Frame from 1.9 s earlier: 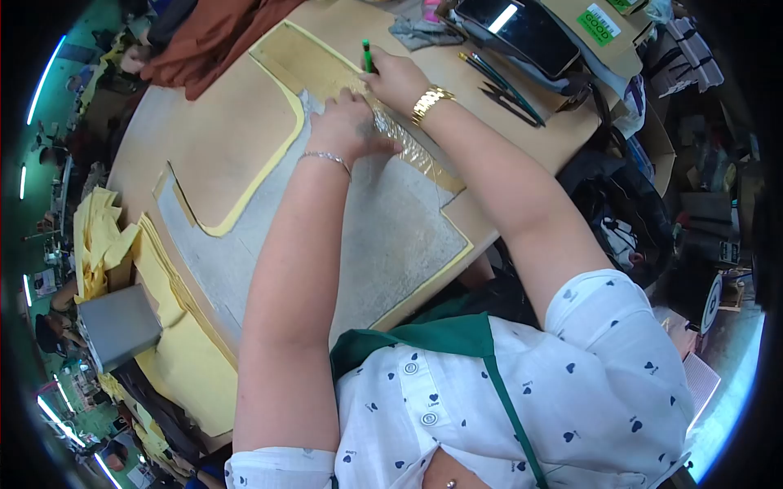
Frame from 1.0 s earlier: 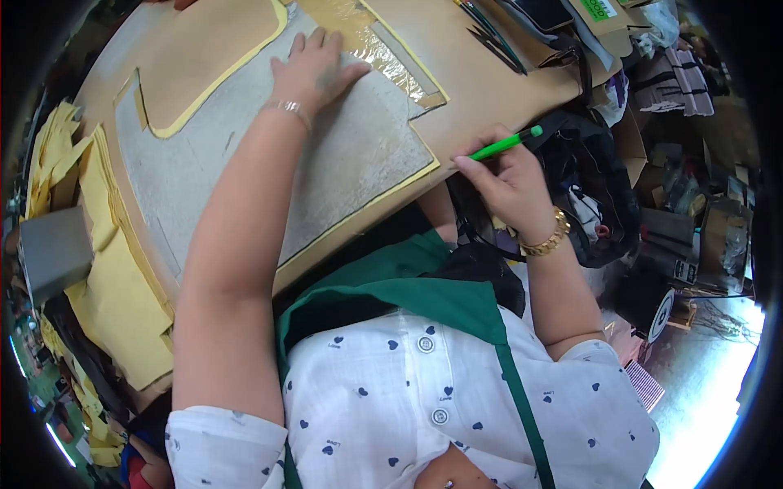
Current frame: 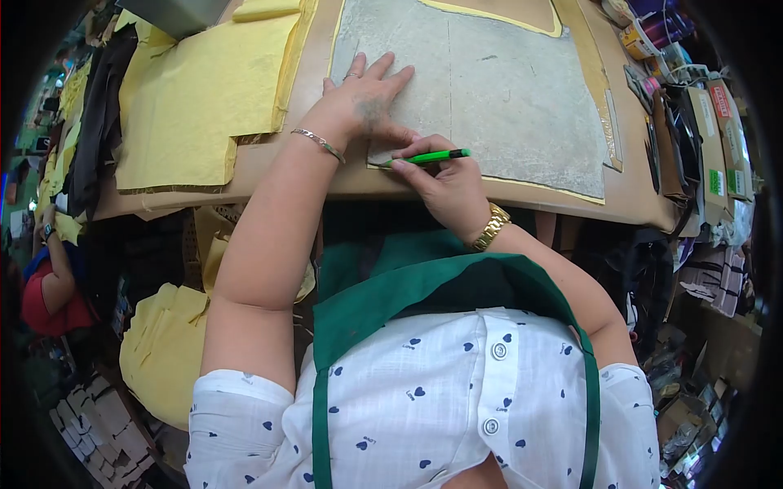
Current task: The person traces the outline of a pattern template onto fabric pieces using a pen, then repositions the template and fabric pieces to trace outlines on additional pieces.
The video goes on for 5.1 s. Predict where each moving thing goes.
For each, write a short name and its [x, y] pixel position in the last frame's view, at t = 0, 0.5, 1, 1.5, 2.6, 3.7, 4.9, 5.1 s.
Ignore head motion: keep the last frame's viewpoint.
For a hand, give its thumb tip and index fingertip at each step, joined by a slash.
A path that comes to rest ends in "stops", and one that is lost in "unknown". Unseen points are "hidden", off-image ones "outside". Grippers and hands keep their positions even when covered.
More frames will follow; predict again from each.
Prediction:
green pen: [428, 156] [602, 182] [648, 193] [629, 132] [657, 148] [638, 131] stops
gray cardboard pattern template: [477, 98] [477, 98] [477, 98] [476, 104] [506, 98] [517, 118] [537, 104] [526, 100]
yellow fabric piece: [489, 16] [489, 16] [489, 16] [489, 16] [489, 16] [354, 39] [149, 373] [149, 373]
left hand: [409, 145]/[407, 70] [404, 157]/[412, 69] [406, 120]/[399, 57] [358, 48]/[334, 56] [340, 48]/[348, 51] outside [212, 447]/[217, 462] [124, 393]/[119, 403]
right hand: [396, 165]/[403, 159] [581, 183]/[584, 179] [635, 183]/[639, 181] [616, 136]/[616, 140] [643, 150]/[645, 137] [628, 130]/[643, 140] stops

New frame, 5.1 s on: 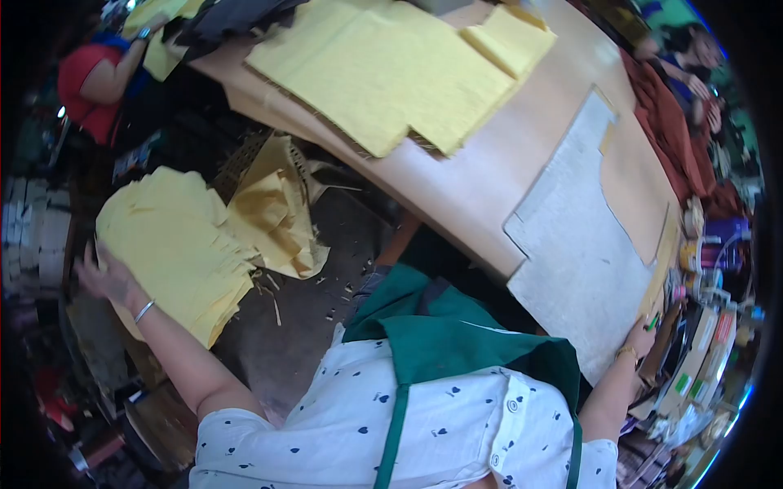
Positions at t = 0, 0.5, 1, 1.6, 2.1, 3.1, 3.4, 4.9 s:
gray cardboard pattern template: [587, 251] [570, 260] [567, 257] [567, 254] [570, 256] [570, 257] [571, 258] [574, 354]
yellow fabric piece: [385, 67] [385, 67] [383, 51] [382, 45] [382, 43] [327, 17] outside [531, 219]
left hand: [101, 241]/[87, 245] [502, 122]/[483, 100] [490, 101]/[476, 96] [489, 105]/[469, 96] [494, 100]/[467, 96] outside unknown

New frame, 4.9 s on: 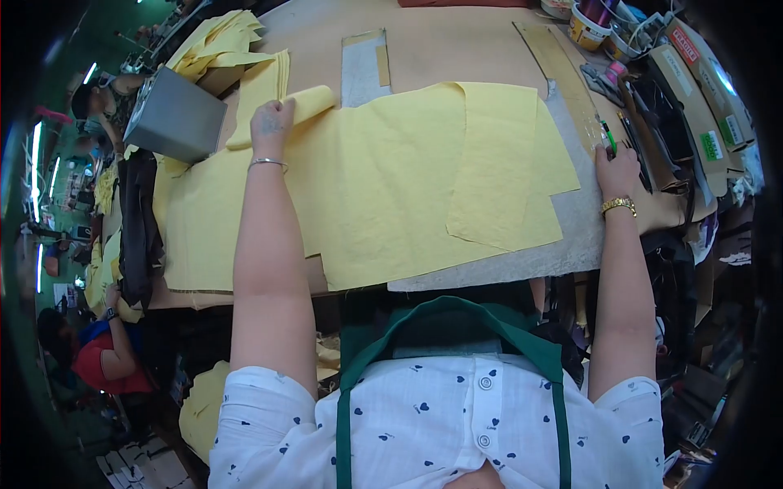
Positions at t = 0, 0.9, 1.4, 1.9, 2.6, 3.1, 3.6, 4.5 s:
green pen: [609, 139] [610, 138] [609, 136] [611, 138] [504, 197] [537, 92] [600, 150] [627, 159]
gray cardboard pattern template: [565, 251] [575, 243] [580, 223] [580, 225] [583, 228] stops
yellow fabric piece: [422, 183] [416, 186] [396, 187] [405, 185] [415, 182] [423, 182] [426, 178] [429, 176]
left hand: [291, 99]/[282, 115] [297, 120]/[290, 117] [250, 67]/[236, 57] [350, 124]/[330, 113] [361, 129]/[332, 113] [359, 131]/[332, 113] [349, 133]/[326, 120] [355, 139]/[332, 119]
right hand: [600, 148]/[612, 152] [601, 147]/[612, 151] [600, 146]/[612, 151] [601, 146]/[613, 151] [497, 205]/[522, 170] [535, 102]/[543, 102] [592, 157]/[606, 159] [609, 170]/[611, 166]

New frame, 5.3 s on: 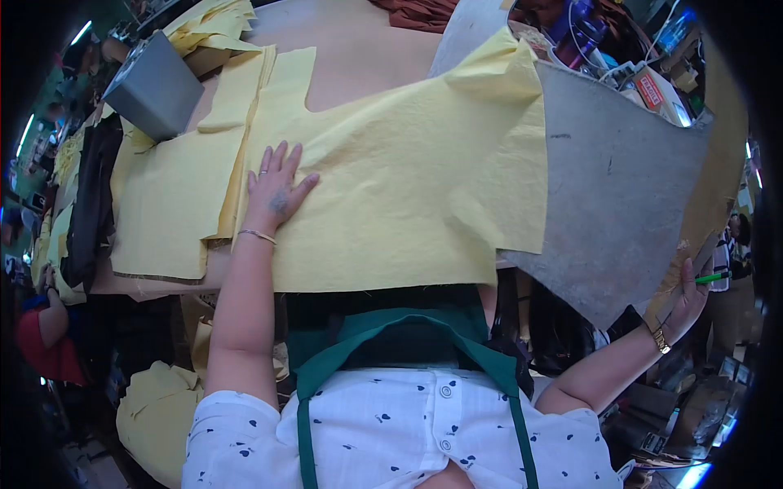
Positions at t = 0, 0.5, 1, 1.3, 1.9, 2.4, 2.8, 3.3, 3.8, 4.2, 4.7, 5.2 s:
green pen: [710, 279] [689, 284] [667, 311] [664, 308] [668, 302] [672, 311] [685, 343] [665, 305] [661, 255] [687, 316] [685, 346] [681, 333]
gray cardboard pattern template: [612, 183] [624, 166] [629, 168] [625, 167] [620, 172] [620, 173] [647, 192] [626, 180] [620, 142] [637, 169] [638, 203] [637, 199]
yellow fabric piece: [390, 195] [388, 202] [429, 224] [425, 213] [388, 188] [387, 186] [407, 196] [408, 189] [409, 167] [411, 185] [457, 201] [459, 200]
right hand: [690, 259]/[702, 245] [675, 250]/[691, 247] [650, 276]/[665, 269] [648, 277]/[663, 269] [652, 275]/[665, 267] [661, 279]/[668, 273] [681, 311]/[686, 303] [653, 273]/[662, 269] [645, 223]/[653, 219] [680, 283]/[684, 274] [673, 316]/[688, 310] [671, 305]/[686, 302]

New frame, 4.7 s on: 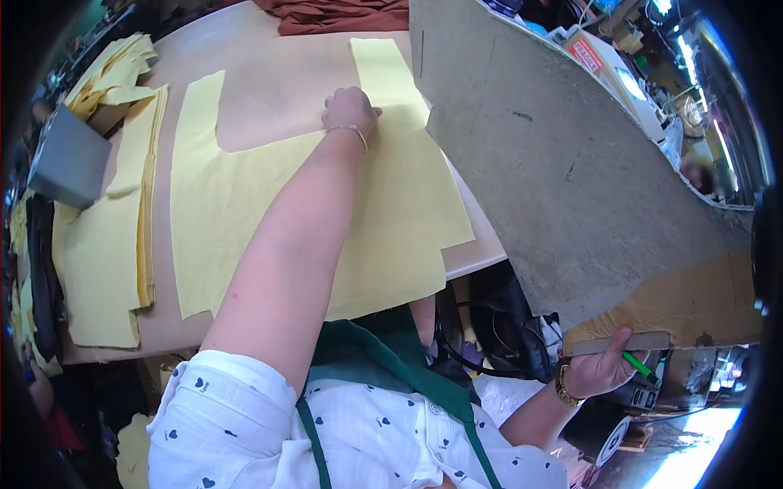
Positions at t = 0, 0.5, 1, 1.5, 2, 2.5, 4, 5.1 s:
green pen: [640, 368] [636, 350] [629, 339] [627, 344] [623, 346] [647, 344] [457, 164] [446, 158]
gray cardboard pattern template: [575, 196] [575, 185] [566, 176] [579, 172] [576, 177] [567, 176] [299, 219] [295, 209]
yellow fabric piece: [361, 220] [365, 217] [316, 220] [328, 211] [370, 209] [310, 210] [298, 119] [298, 119]
left hand: [379, 111]/[354, 100] [375, 93]/[370, 88] [189, 125]/[171, 128] [351, 85]/[349, 70] [423, 95]/[411, 81] [341, 318]/[345, 282] [188, 249]/[178, 233] [194, 245]/[174, 234]
right hand: [623, 335]/[645, 324] [622, 319]/[643, 310] [614, 310]/[629, 302] [617, 315]/[629, 306] [611, 320]/[631, 312] [621, 311]/[639, 299] [441, 172]/[455, 168] [435, 166]/[451, 148]

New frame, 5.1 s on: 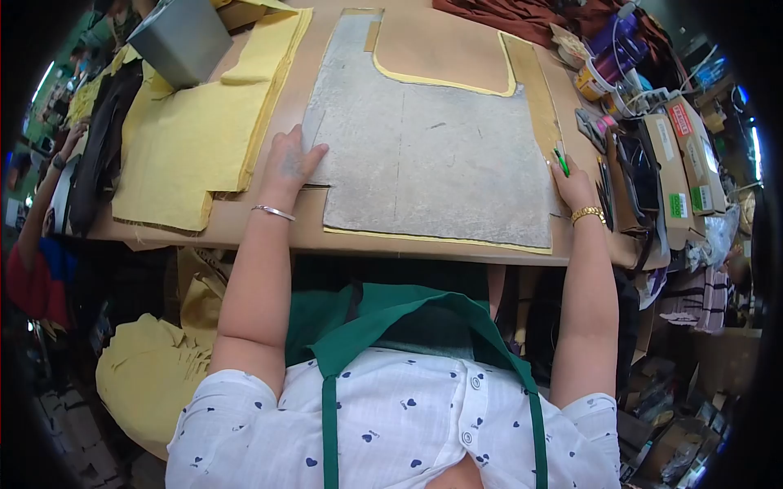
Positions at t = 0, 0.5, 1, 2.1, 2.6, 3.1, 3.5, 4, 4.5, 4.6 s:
left hand: [323, 147]/[301, 131] [315, 148]/[300, 137] [311, 154]/[303, 136] stops

